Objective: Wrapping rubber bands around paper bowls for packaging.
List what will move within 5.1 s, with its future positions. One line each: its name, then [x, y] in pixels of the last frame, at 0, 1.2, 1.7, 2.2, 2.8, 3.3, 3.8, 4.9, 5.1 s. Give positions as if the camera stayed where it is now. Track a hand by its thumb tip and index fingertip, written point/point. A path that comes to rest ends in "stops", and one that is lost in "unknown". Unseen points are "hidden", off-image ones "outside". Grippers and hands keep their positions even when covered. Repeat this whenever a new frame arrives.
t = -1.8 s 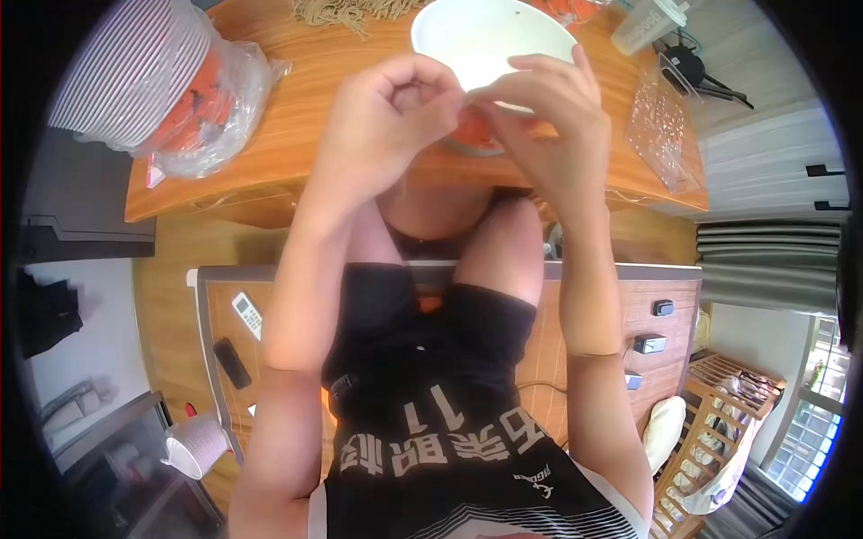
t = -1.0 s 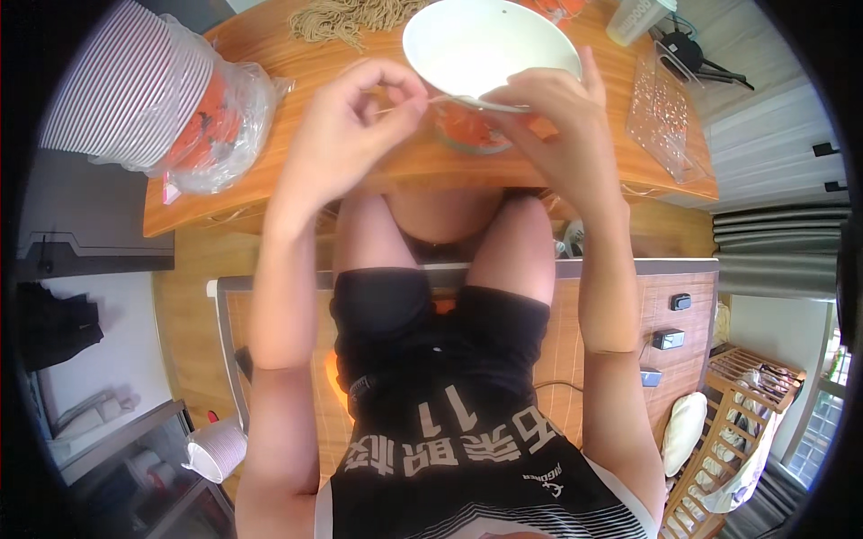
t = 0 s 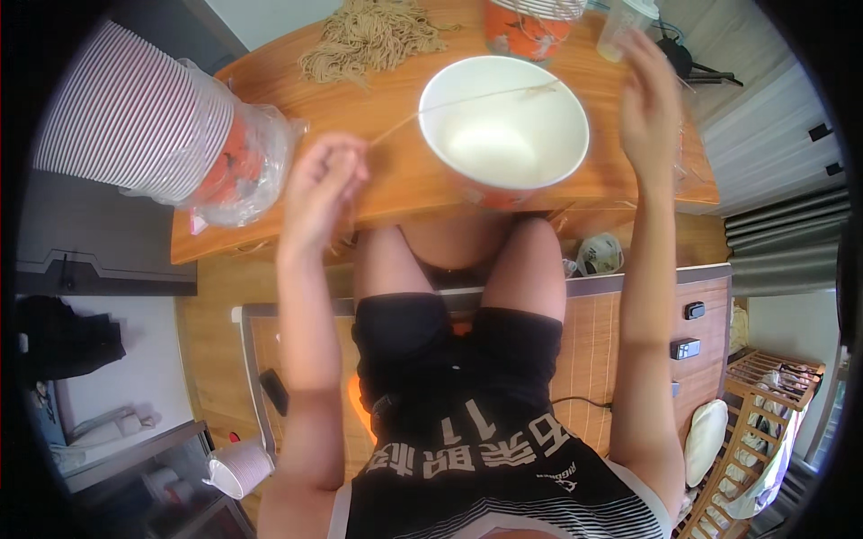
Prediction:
orange paper bowl with white interior: [503, 132] [503, 132] [503, 132] [503, 132] [503, 132] [502, 117] [501, 120] [493, 125] [492, 109]
tan twine string: [425, 112] [439, 99] [420, 115] [420, 122] [445, 110] [452, 109] [449, 111] [451, 118] [450, 118]
left hand: [351, 152]/[362, 147] [424, 219]/[450, 202] [401, 206]/[396, 201] [398, 218]/[395, 188] [431, 223]/[435, 195] [430, 168]/[425, 167] [444, 165]/[440, 167] [457, 169]/[453, 166] [460, 168]/[453, 167]
right hand: [634, 82]/[621, 44] [443, 247]/[445, 225] [435, 252]/[460, 218] [427, 229]/[424, 205] [447, 224]/[430, 199] [483, 173]/[486, 147] [491, 169]/[495, 158] [512, 143]/[506, 138] [488, 145]/[474, 133]

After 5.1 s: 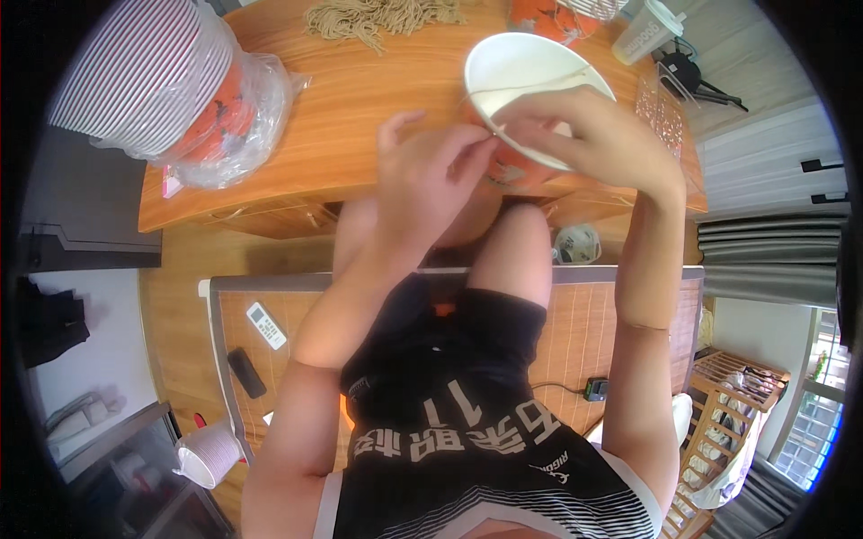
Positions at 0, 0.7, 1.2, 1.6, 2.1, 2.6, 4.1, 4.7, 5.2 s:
orange paper bowl with white interior: [534, 89] [522, 98] [545, 111] [545, 111] [545, 111] [545, 111] [545, 111] [522, 99] [520, 93]
tan twine string: [488, 90] [484, 90] [472, 95] [465, 91] [487, 87] [483, 79] [486, 80] [481, 89] [479, 87]
left hand: [487, 143]/[481, 141] [482, 158]/[477, 150] [468, 117]/[476, 119] [479, 128]/[478, 131] [470, 134]/[471, 136] [464, 127]/[457, 128] [470, 141]/[472, 133] [487, 153]/[486, 138] [480, 152]/[478, 139]
right hand: [528, 124]/[511, 110] [531, 110]/[537, 103] [484, 171]/[490, 165] [462, 170]/[456, 153] [463, 145]/[452, 132] [461, 154]/[446, 146] [490, 171]/[496, 154] [509, 145]/[507, 135] [503, 150]/[501, 137]

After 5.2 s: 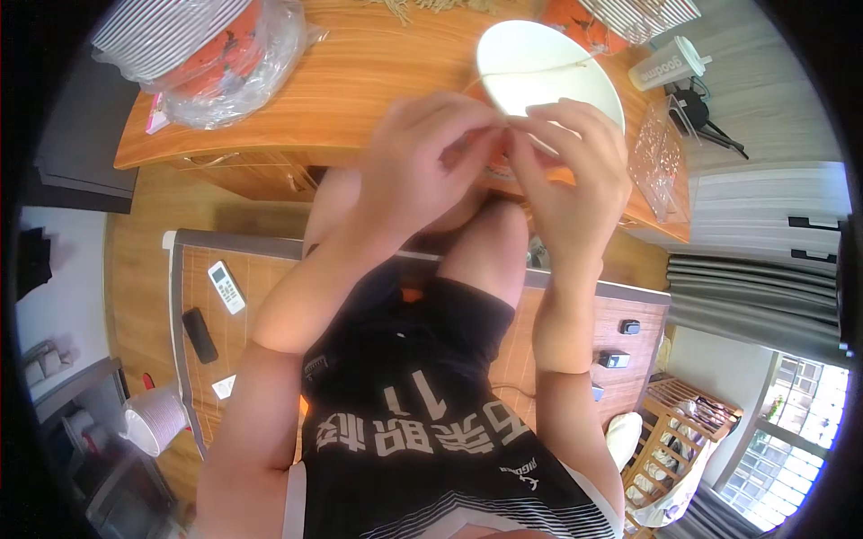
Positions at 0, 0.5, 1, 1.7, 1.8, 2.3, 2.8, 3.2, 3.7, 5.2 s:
orange paper bowl with white interior: [545, 88] [541, 85] [545, 84] [544, 86] [544, 88] [547, 89] [588, 70] hidden hidden outside
tan twine string: [506, 73] [502, 75] [505, 72] [508, 69] [506, 72] [516, 82] outside hidden hidden outside
left hand: [491, 136]/[494, 122] [493, 120]/[496, 111] [499, 127]/[505, 114] [471, 114]/[479, 101] [469, 117]/[474, 105] [472, 133]/[473, 125] [473, 73]/[451, 41] unknown
right hand: [515, 140]/[517, 125] [525, 132]/[522, 123] [527, 125]/[525, 118] [515, 127]/[511, 112] [516, 127]/[513, 113] [520, 132]/[516, 117] [612, 157]/[626, 139] unknown

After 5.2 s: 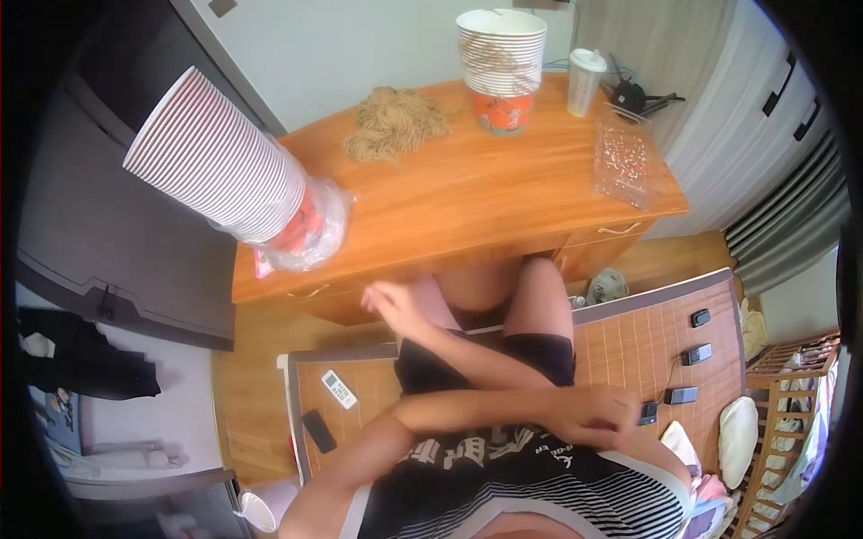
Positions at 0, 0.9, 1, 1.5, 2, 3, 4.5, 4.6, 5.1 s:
orange paper bowl with white interior: [160, 117] [160, 117] [160, 117] [158, 110] [157, 117] hidden [520, 204] [520, 205] [503, 195]
left hand: [619, 446]/[623, 439] [620, 426]/[624, 425] [609, 422]/[618, 417] [147, 116]/[136, 112] [141, 131]/[146, 124] unknown
right hand: [367, 288]/[364, 301] [362, 296]/[359, 310] [366, 290]/[361, 302] [449, 198]/[445, 204] [458, 197]/[450, 205] [461, 200]/[454, 196] [520, 256]/[534, 212] [517, 261]/[532, 213] [505, 247]/[544, 188]

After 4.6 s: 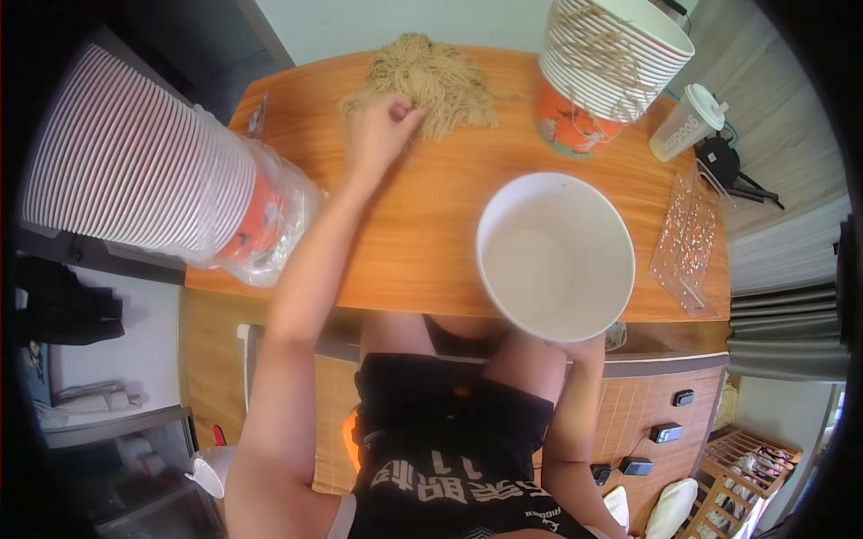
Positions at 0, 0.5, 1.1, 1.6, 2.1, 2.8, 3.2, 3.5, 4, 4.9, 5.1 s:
orange paper bowl with white interior: [556, 256] [540, 240] [533, 267] [533, 267] [533, 267] [533, 267] [533, 267] [533, 267] [533, 267] [530, 265] [526, 267]
tan twine string: hidden [394, 159] [367, 383] [398, 420] [427, 363] [426, 337] [426, 331] [426, 332] [421, 326] [422, 313] [421, 316]
left hand: [417, 112]/[405, 107] [383, 154]/[381, 160] [313, 366]/[332, 370] [368, 415]/[384, 408] [410, 403]/[397, 370] [454, 373]/[452, 370] [458, 373]/[457, 369] [473, 390]/[474, 387] [494, 346]/[492, 342] [496, 322]/[497, 327] [495, 318]/[496, 327]
right hand: [529, 331]/[566, 269] [521, 317]/[593, 244] [458, 421]/[519, 383] [418, 428]/[419, 426] [439, 416]/[453, 418] [492, 386]/[499, 366] [491, 392]/[494, 389] [488, 391]/[507, 389] [566, 349]/[570, 346] [554, 319]/[546, 314] [551, 320]/[542, 315]

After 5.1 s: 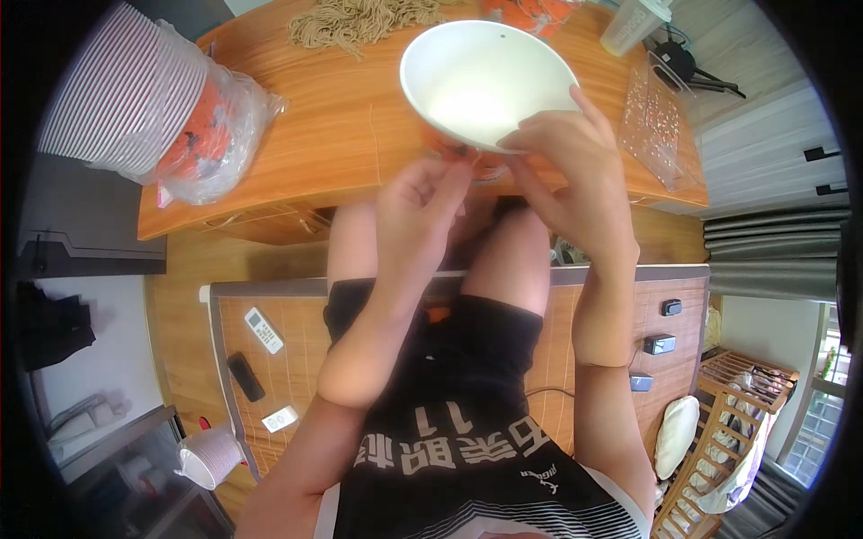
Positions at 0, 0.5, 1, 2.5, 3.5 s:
tan twine string: [379, 172] [379, 165] [467, 183] [384, 189] [381, 172]
left hand: [463, 162]/[466, 178] [453, 154]/[457, 176] [445, 183]/[451, 202] [467, 240]/[468, 231] [459, 179]/[451, 177]
right hand: [526, 158]/[516, 144] [521, 162]/[510, 143] [496, 193]/[489, 166] [504, 247]/[503, 224] [551, 168]/[552, 174]

